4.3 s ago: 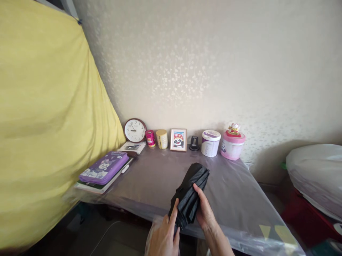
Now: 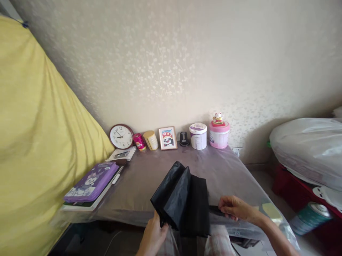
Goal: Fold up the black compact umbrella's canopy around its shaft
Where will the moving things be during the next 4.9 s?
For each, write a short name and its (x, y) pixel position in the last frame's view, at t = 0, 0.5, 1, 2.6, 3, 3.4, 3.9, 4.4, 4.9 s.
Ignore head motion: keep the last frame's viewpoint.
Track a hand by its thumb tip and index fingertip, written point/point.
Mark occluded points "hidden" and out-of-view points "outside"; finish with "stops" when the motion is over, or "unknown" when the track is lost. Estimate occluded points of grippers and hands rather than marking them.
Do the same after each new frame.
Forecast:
black compact umbrella: (181, 201) (184, 201) (184, 203) (188, 204) (187, 204) (186, 204) (189, 204) (188, 209) (190, 205)
right hand: (222, 210)/(221, 211) (197, 164)/(194, 163) (181, 167)/(176, 163) (180, 171)/(183, 170) (182, 170)/(185, 170) (169, 189)/(171, 191) (182, 159)/(182, 163) (187, 186)/(179, 186) (222, 198)/(218, 194)

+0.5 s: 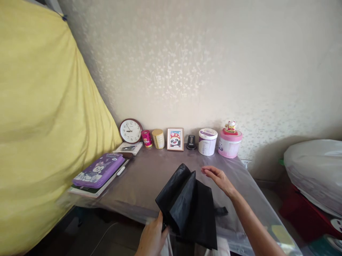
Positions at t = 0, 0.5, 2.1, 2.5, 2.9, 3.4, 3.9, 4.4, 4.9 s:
black compact umbrella: (186, 206) (187, 208) (190, 210) (190, 210) (190, 210) (192, 211) (191, 215) (193, 211) (190, 211)
right hand: (205, 171)/(202, 169) (189, 171)/(184, 166) (186, 174)/(189, 174) (188, 173)/(191, 174) (174, 191)/(175, 193) (190, 163)/(189, 167) (194, 191)/(184, 189) (229, 211)/(225, 205) (183, 201)/(178, 194)

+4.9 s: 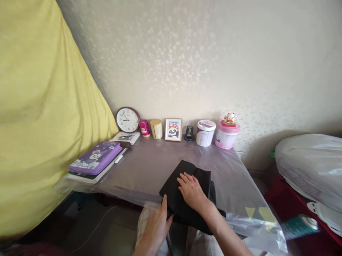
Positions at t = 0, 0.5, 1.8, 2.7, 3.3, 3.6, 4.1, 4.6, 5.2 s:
left hand: (167, 214)/(165, 196) (167, 216)/(166, 196) (169, 214)/(165, 196) (167, 213)/(159, 191) (168, 215)/(170, 193) stops
right hand: (181, 186)/(176, 181) (171, 187)/(171, 186) (203, 173)/(197, 173) (176, 169)/(175, 170) (177, 184)/(175, 184) (181, 166)/(179, 168) (183, 161)/(182, 162) (176, 177)/(175, 178) (179, 165)/(178, 166)

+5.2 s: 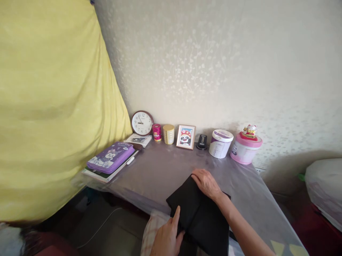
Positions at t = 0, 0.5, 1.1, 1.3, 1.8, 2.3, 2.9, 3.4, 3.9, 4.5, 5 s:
right hand: (192, 177)/(190, 177) (224, 179)/(220, 177) (231, 226)/(220, 220) (231, 222)/(223, 222) (207, 190)/(202, 188) (187, 181)/(184, 182) (185, 183)/(182, 183) (195, 183)/(191, 181) (184, 190)/(183, 193) (193, 183)/(189, 182) (197, 175)/(193, 176)

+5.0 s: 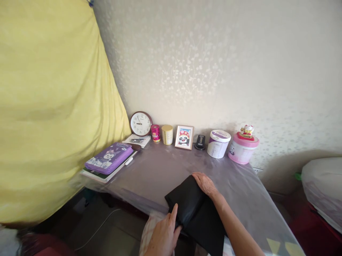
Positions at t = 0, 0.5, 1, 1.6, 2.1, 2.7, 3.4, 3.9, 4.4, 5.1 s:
black compact umbrella: (195, 212) (195, 210) (194, 210) (196, 209) (197, 210) (195, 207) (193, 209) (192, 208) (192, 208) (189, 205)
right hand: (194, 175)/(191, 176) (198, 174)/(196, 177) (195, 179)/(191, 178) (232, 224)/(222, 216) (227, 241)/(215, 232) (224, 227)/(214, 221) (185, 187)/(180, 187) (183, 189)/(179, 187) (191, 181)/(186, 179) (201, 190)/(197, 183)

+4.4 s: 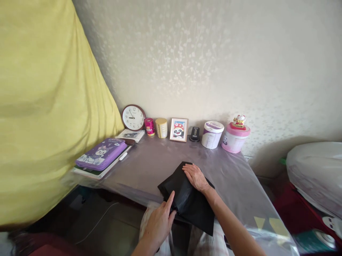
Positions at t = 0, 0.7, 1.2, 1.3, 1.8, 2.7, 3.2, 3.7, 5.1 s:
right hand: (185, 171)/(181, 170) (195, 179)/(192, 173) (182, 180)/(178, 174) (182, 174)/(178, 171) (191, 159)/(186, 162) (194, 161)/(190, 165) (214, 178)/(212, 183) (202, 195)/(197, 189) (207, 186)/(207, 184)

